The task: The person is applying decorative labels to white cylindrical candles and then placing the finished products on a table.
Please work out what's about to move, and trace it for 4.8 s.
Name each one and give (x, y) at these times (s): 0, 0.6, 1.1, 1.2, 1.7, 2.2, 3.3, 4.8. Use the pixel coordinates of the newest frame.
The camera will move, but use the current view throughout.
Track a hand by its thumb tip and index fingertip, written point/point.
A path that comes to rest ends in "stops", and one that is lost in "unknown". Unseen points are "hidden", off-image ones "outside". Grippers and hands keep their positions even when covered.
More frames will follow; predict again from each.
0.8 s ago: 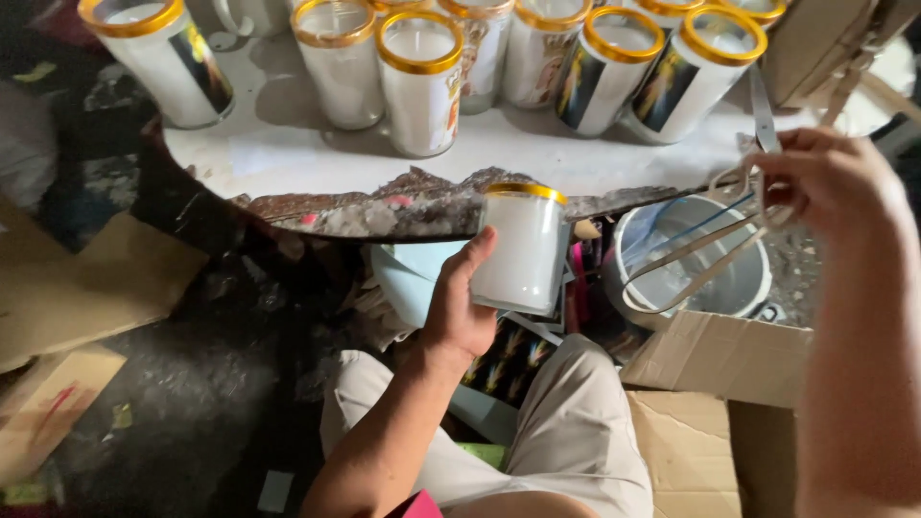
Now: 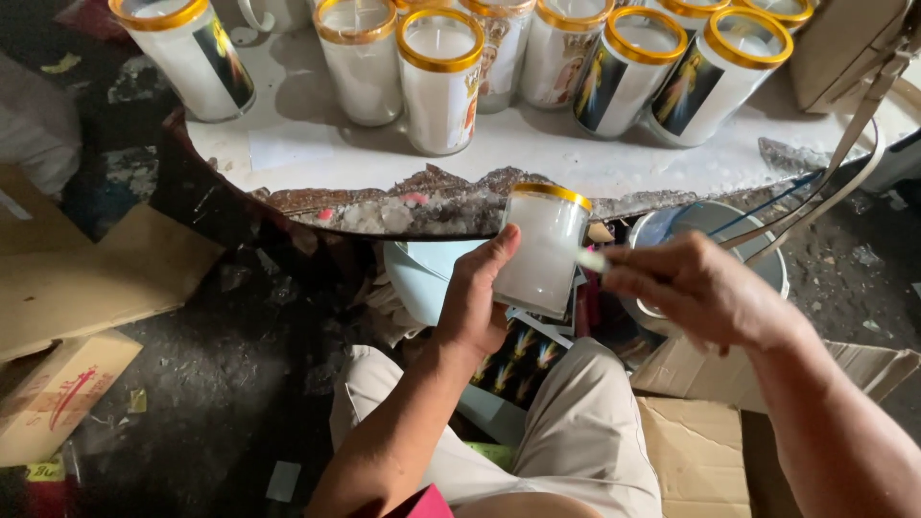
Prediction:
white glass candle with gold rim: (541, 250) (542, 248) (538, 246) (540, 259) (542, 261) (538, 309) (400, 376) (386, 392)
scissors with pale handles: (640, 278) (646, 241) (647, 226) (681, 201) (753, 142) (763, 124) hidden hidden
small white paper label: (288, 150) (288, 150) (288, 150) (288, 150) (288, 150) (288, 150) (288, 150) (286, 232)
left hand: (511, 234)/(518, 223) (507, 228)/(535, 225) (507, 234)/(526, 232) (507, 233)/(533, 237) (509, 240)/(536, 245) (543, 320)/(535, 273) (414, 406)/(376, 358) (399, 425)/(370, 375)
right hand: (610, 294)/(584, 293) (616, 263)/(597, 259) (620, 228)/(641, 262) (669, 198)/(676, 236) (762, 134)/(779, 122) (613, 314)/(573, 225) (476, 369)/(471, 363) (333, 235)/(326, 221)

